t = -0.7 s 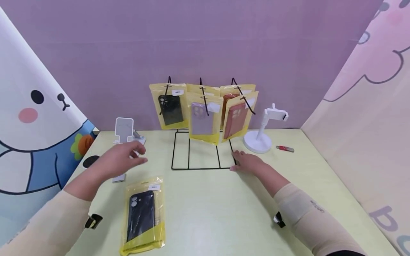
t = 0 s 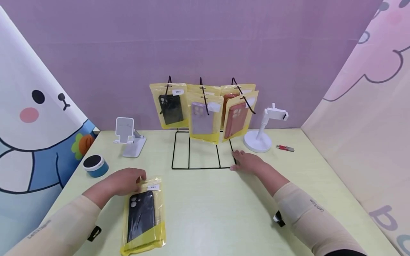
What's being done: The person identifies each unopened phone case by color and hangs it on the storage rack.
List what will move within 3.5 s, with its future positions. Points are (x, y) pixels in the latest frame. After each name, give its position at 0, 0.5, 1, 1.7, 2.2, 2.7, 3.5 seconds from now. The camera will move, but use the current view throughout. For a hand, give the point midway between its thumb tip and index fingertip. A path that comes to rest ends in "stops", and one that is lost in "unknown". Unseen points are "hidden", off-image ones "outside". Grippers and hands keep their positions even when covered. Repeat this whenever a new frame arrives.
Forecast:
black phone case in yellow packaging: (143, 216) (144, 211) (156, 195) (166, 147) (167, 134) (169, 125) hidden
left hand: (141, 187) (141, 179) (148, 164) (152, 125) (156, 113) (158, 105) unknown

